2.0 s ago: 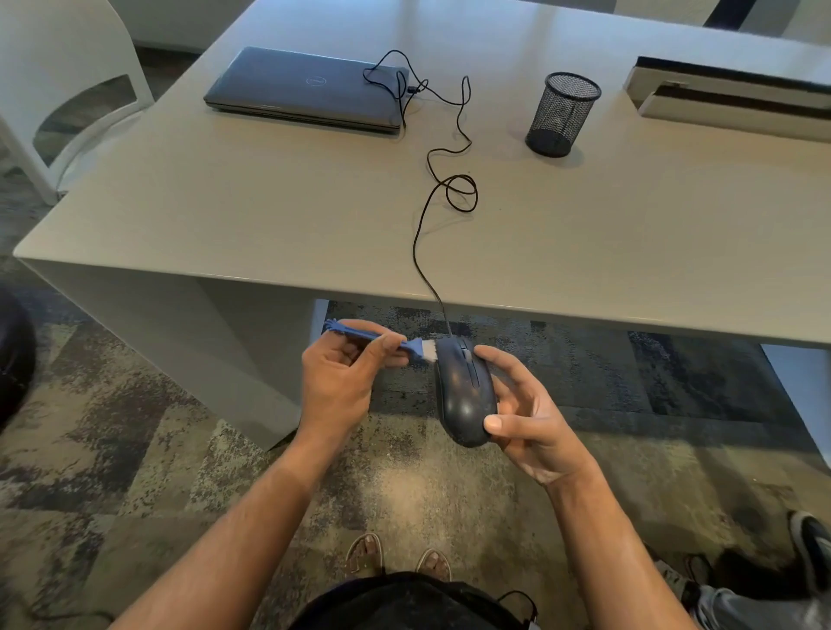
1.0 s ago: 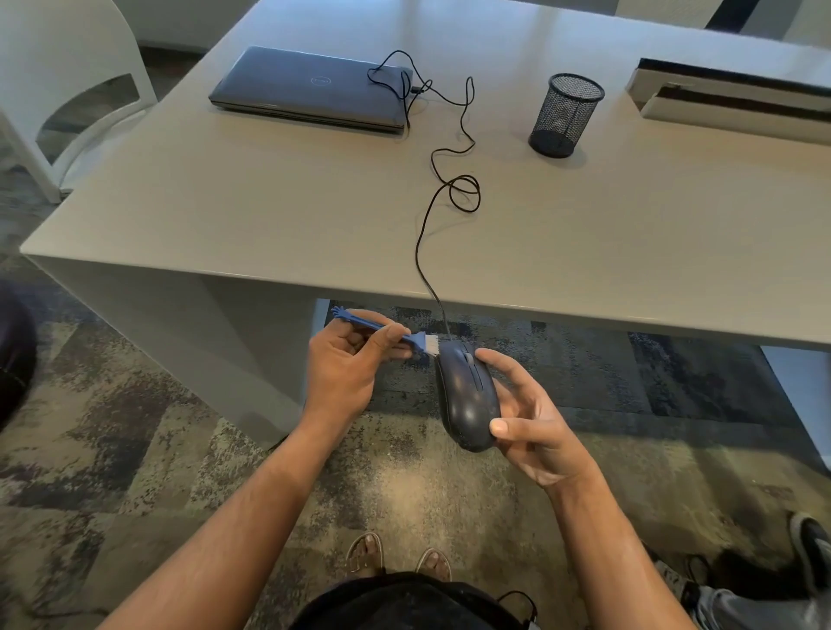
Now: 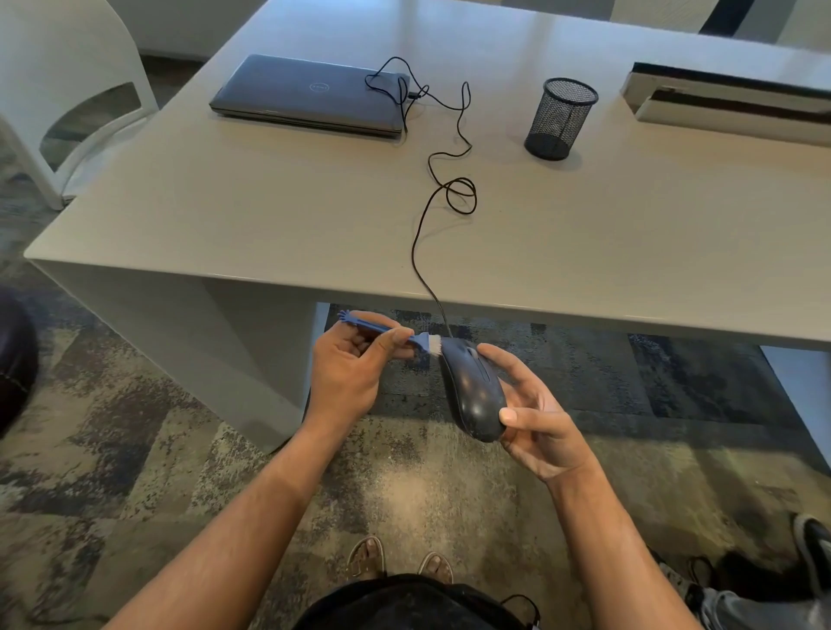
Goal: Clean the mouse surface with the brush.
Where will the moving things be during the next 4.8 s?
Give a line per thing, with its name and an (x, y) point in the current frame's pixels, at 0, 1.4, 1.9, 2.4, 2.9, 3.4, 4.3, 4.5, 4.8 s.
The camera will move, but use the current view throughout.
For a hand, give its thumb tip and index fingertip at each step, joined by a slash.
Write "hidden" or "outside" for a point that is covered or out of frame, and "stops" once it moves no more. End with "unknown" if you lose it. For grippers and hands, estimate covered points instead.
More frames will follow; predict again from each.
black wired computer mouse: (471, 388) (475, 397) (477, 392) (474, 393) (467, 401) (464, 397) (468, 397) (468, 400) (458, 415)
small blue brush with white bristles: (392, 333) (385, 340) (416, 379) (395, 367) (408, 362) (441, 414) (452, 447) (437, 443) (400, 327)
left hand: (403, 329)/(402, 324) (399, 339)/(396, 334) (426, 380)/(429, 376) (407, 364)/(409, 359) (425, 365)/(421, 358) (450, 417)/(454, 406) (462, 453)/(464, 440) (448, 438)/(450, 430) (408, 317)/(414, 324)
right hand: (495, 415)/(473, 349) (499, 423)/(473, 357) (497, 418)/(474, 354) (495, 422)/(472, 355) (478, 434)/(471, 362) (474, 434)/(468, 362) (475, 439)/(475, 364) (478, 438)/(475, 363) (469, 455)/(464, 376)

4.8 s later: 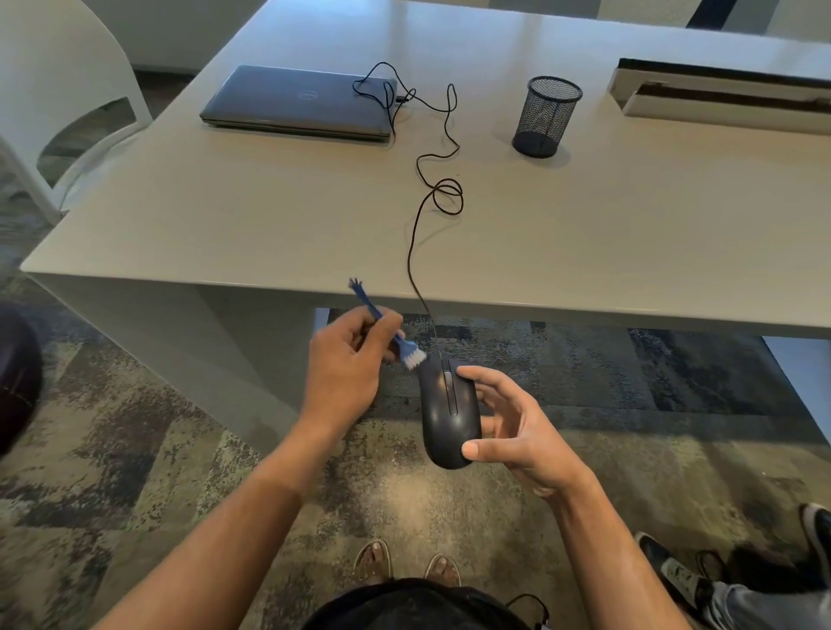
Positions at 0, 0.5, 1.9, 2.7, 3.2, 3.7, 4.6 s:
black wired computer mouse: (449, 412) (446, 414) (443, 409) (456, 404) (465, 391) (476, 370) (472, 355)
small blue brush with white bristles: (388, 326) (425, 316) (413, 308) (403, 321) (396, 334) (407, 362) (376, 377)
left hand: (396, 315)/(402, 322) (430, 304)/(432, 325) (421, 296)/(423, 315) (409, 309)/(410, 331) (409, 328)/(410, 332) (419, 361)/(424, 359) (388, 374)/(392, 368)
right hand: (461, 450)/(455, 372) (455, 453)/(453, 373) (459, 448)/(447, 368) (466, 435)/(459, 359) (476, 424)/(472, 351) (488, 403)/(484, 334) (484, 388)/(484, 321)

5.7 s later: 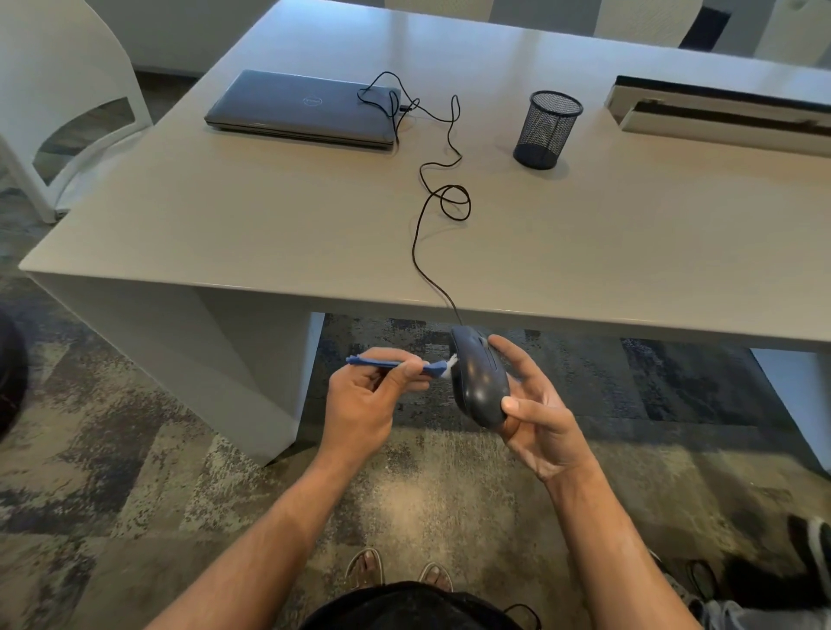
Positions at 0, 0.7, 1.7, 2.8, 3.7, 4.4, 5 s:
black wired computer mouse: (479, 377) (481, 384) (486, 375) (446, 385) (444, 393) (443, 402) (453, 399)
small blue brush with white bristles: (403, 365) (384, 356) (448, 431) (438, 398) (435, 375) (457, 387) (496, 309)
left hand: (416, 362)/(419, 358) (392, 348)/(396, 343) (463, 430)/(464, 423) (440, 387)/(449, 395) (456, 379)/(459, 383) (456, 423)/(455, 397) (460, 433)/(435, 357)
right hand: (496, 403)/(483, 340) (501, 412)/(483, 345) (505, 406)/(491, 341) (451, 426)/(458, 339) (444, 403)/(439, 362) (459, 403)/(451, 375) (488, 307)/(487, 306)

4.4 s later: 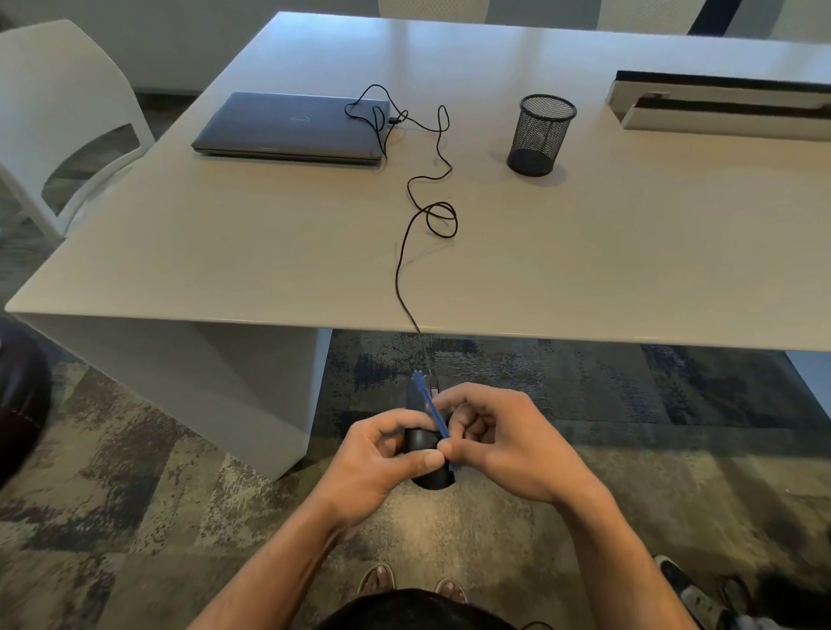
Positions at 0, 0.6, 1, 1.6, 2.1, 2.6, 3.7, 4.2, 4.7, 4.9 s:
black wired computer mouse: (426, 438) (436, 435) (431, 432) (432, 421) (419, 421) (430, 429) (416, 425) (423, 435) stops
small blue brush with white bristles: (439, 422) (482, 334) (466, 342) (478, 321) (487, 349) (460, 337) (479, 355) (459, 340) (477, 344) (468, 348)
left hand: (438, 461)/(439, 432) (441, 474)/(420, 387) (438, 468)/(420, 390) (435, 455)/(425, 382) (419, 454)/(412, 380) (430, 460)/(424, 386) (417, 456)/(409, 382) (419, 462)/(416, 388) (413, 463)/(418, 392) (413, 457)/(420, 389)
right hand: (442, 439)/(431, 410) (473, 333)/(473, 331) (460, 347)/(456, 340) (469, 321)/(467, 317) (482, 348)/(475, 340) (457, 340)/(450, 333) (472, 354)/(464, 346) (455, 343)/(450, 335) (471, 344)/(467, 336) (461, 349)/(459, 344)

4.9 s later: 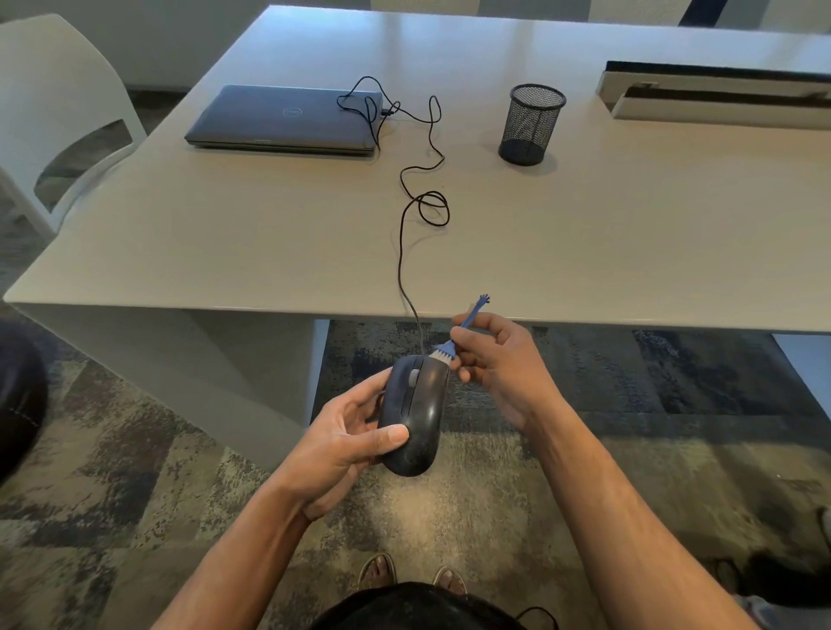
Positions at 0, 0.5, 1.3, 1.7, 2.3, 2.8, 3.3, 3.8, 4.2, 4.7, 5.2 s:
black wired computer mouse: (414, 413) (406, 404) (404, 379) (397, 371) (400, 356) (412, 364) (409, 363) (404, 365) (417, 373) (405, 369) (408, 362)
small blue brush with white bristles: (461, 330) (479, 348) (498, 331) (468, 375) (507, 375) (496, 347) (511, 363) (485, 374) (511, 331) (473, 376) (488, 341)
left hand: (408, 433)/(414, 369) (404, 421)/(407, 363) (402, 386)/(411, 349) (387, 374)/(402, 348) (392, 357)/(402, 338) (398, 364)/(414, 338) (397, 363)/(414, 338) (392, 366)/(408, 340) (412, 374)/(420, 342) (394, 367)/(410, 341) (396, 361)/(413, 335)
right hand: (454, 332)/(452, 326) (469, 347)/(477, 340) (484, 329)/(493, 325) (455, 373)/(466, 366) (490, 368)/(504, 365) (481, 341)/(488, 340) (498, 354)/(500, 353) (470, 365)/(465, 372) (499, 321)/(487, 333) (462, 364)/(461, 373) (474, 332)/(465, 345)

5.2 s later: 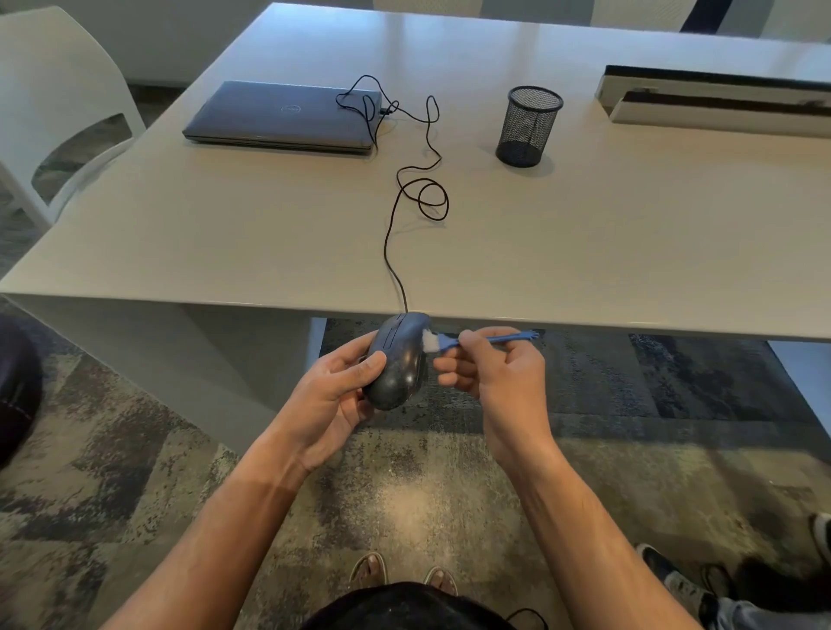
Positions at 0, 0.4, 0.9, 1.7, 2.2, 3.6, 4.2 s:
black wired computer mouse: (397, 360) (395, 359) (402, 358) (393, 362) (390, 362) (391, 342) (392, 342)
small blue brush with white bristles: (478, 340) (464, 380) (497, 340) (494, 356) (463, 357) (471, 394) (497, 392)
left hand: (385, 358)/(403, 332) (384, 357)/(400, 333) (390, 356)/(407, 334) (379, 359)/(400, 339) (372, 352)/(400, 342) (383, 339)/(395, 338) (392, 342)/(400, 336)
right hand: (464, 331)/(455, 343) (449, 377)/(452, 385) (483, 331)/(477, 339) (483, 343)/(473, 352) (447, 347)/(442, 355) (453, 384)/(458, 388) (480, 380)/(487, 383)

